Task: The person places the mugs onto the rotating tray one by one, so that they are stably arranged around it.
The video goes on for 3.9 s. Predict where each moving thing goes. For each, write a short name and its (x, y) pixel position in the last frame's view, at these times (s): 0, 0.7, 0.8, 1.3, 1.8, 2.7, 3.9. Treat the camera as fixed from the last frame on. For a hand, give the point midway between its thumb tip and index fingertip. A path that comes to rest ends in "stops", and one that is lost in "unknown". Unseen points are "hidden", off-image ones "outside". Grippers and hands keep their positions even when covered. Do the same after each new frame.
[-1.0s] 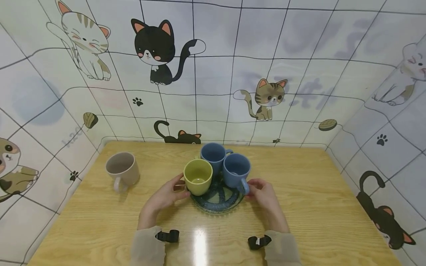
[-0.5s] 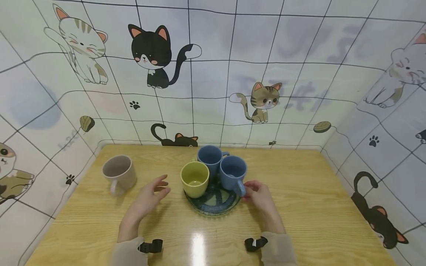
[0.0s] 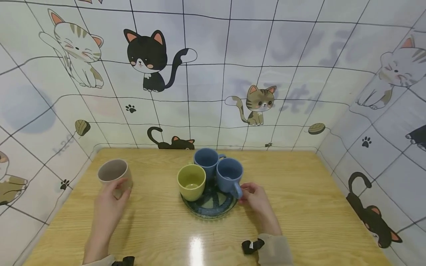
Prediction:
beige mug: (115, 175) (116, 176) (116, 177) (115, 177) (114, 177) (114, 178) (129, 183)
left hand: (131, 185) (112, 192) (114, 193) (118, 194) (110, 195) (105, 193) (116, 203)

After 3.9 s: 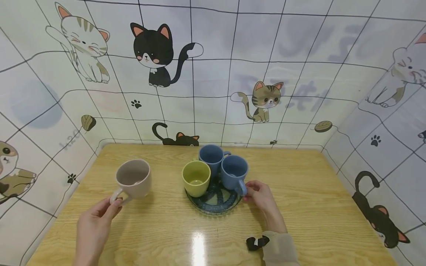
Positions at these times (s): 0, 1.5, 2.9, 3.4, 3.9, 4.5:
beige mug: (134, 179) (215, 192) (224, 191) stops
left hand: (122, 198) (196, 206) (206, 200) stops

